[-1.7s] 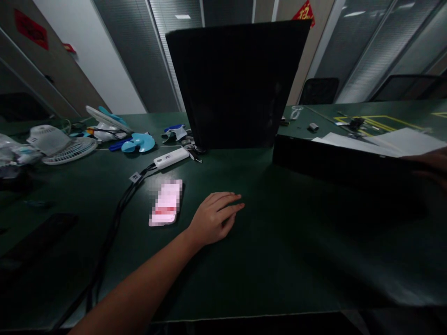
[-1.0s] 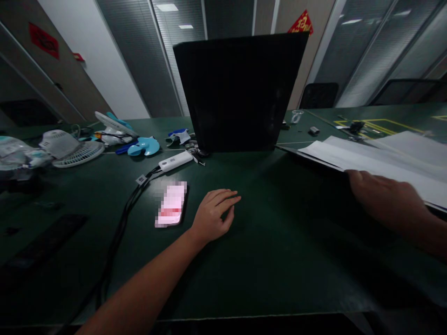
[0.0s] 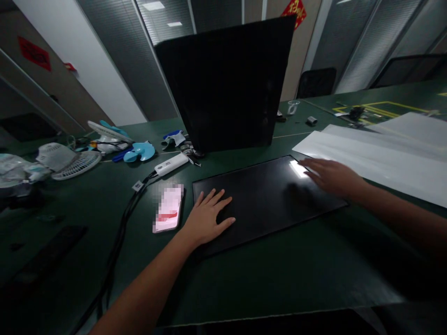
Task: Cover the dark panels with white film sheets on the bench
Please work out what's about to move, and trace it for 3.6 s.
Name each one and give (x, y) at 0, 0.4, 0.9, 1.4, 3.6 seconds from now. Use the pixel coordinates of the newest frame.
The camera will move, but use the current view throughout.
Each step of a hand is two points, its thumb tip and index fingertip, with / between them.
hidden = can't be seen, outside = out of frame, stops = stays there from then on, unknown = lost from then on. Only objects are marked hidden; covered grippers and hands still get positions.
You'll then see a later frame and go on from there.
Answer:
glossy opaque white film sheet: (374, 164) (364, 157) (367, 159) (352, 148) (255, 196)
left hand: (234, 219)/(233, 199) (230, 211)/(221, 192) (228, 209)/(220, 190) (228, 208)/(219, 190) (207, 190)/(205, 182)
right hand: (309, 178)/(301, 167) (321, 159)/(329, 157) (323, 158)/(329, 158) (335, 146)/(338, 146) unknown

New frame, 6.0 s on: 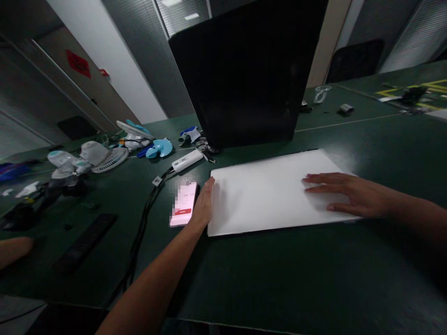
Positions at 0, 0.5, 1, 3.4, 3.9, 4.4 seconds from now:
dark glossy panel: hidden hidden hidden (393, 199) (350, 207) (286, 187)
translucent white film sheet: (279, 192) (283, 191) (284, 192) (436, 172) (378, 162) (342, 156)
left hand: (210, 185)/(215, 179) (222, 200)/(222, 181) (226, 201)/(228, 188) (344, 186)/(365, 178) (284, 223)/(306, 208) (256, 220)/(265, 206)
right hand: (331, 206)/(309, 189) (332, 180)/(322, 171) (333, 173)/(340, 165) (399, 200)/(378, 176) unknown

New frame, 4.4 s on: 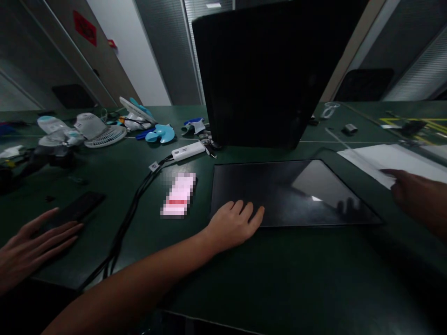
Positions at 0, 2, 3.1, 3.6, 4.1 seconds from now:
glossy opaque white film sheet: hidden (377, 168) (377, 168) (400, 171) hidden
translucent white film sheet: (398, 163) hidden (279, 191) (273, 194) (273, 194)
translucent white film sheet: (342, 172) (282, 192) hidden hidden hidden
left hand: (252, 220)/(263, 208) (252, 220)/(251, 220) (251, 221)/(250, 221) (253, 221)/(255, 218) (260, 230)/(274, 225)

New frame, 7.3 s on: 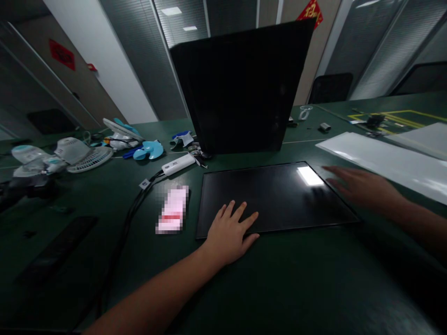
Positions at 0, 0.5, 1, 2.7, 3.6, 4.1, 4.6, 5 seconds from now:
glossy opaque white film sheet: (388, 161) hidden hidden (262, 195) hidden hidden hidden hidden
translucent white film sheet: hidden hidden hidden (345, 156) (367, 154) (373, 158) (316, 176) (262, 193)
left hand: (257, 236)/(258, 214) (253, 228)/(252, 206) (257, 233)/(260, 206) (257, 239)/(263, 229) (251, 228)/(253, 213) (251, 229)/(254, 210) (249, 223)/(262, 205) (251, 228)/(251, 210)

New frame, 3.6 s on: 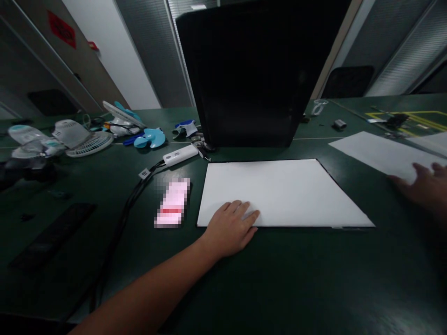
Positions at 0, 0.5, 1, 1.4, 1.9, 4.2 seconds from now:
translucent white film sheet: (388, 156) (393, 161) (329, 177) (269, 192) (272, 191) (282, 184)
left hand: (255, 229)/(258, 213) (255, 230)/(259, 210) (254, 224)/(270, 207) (255, 229)/(256, 209) (255, 229)/(256, 211) (246, 218)/(231, 187)
right hand: (387, 170)/(413, 163) (390, 176)/(407, 179) unknown

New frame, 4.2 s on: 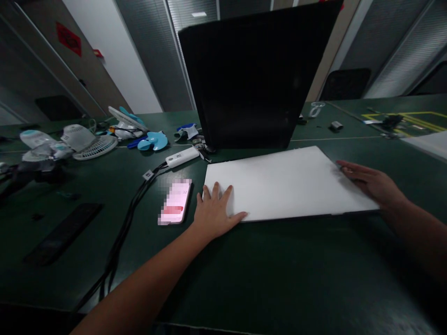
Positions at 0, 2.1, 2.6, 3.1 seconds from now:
dark glossy panel: hidden (381, 213) (301, 207) (285, 196)
glossy opaque white film sheet: hidden (444, 182) (415, 175) (379, 165)
translucent white film sheet: (279, 183) hidden hidden (344, 186)
left hand: (245, 215)/(231, 187) (336, 204)/(354, 200) (254, 230)/(269, 216) (266, 238)/(281, 231)
right hand: (342, 172)/(338, 170) (392, 196)/(377, 186) unknown

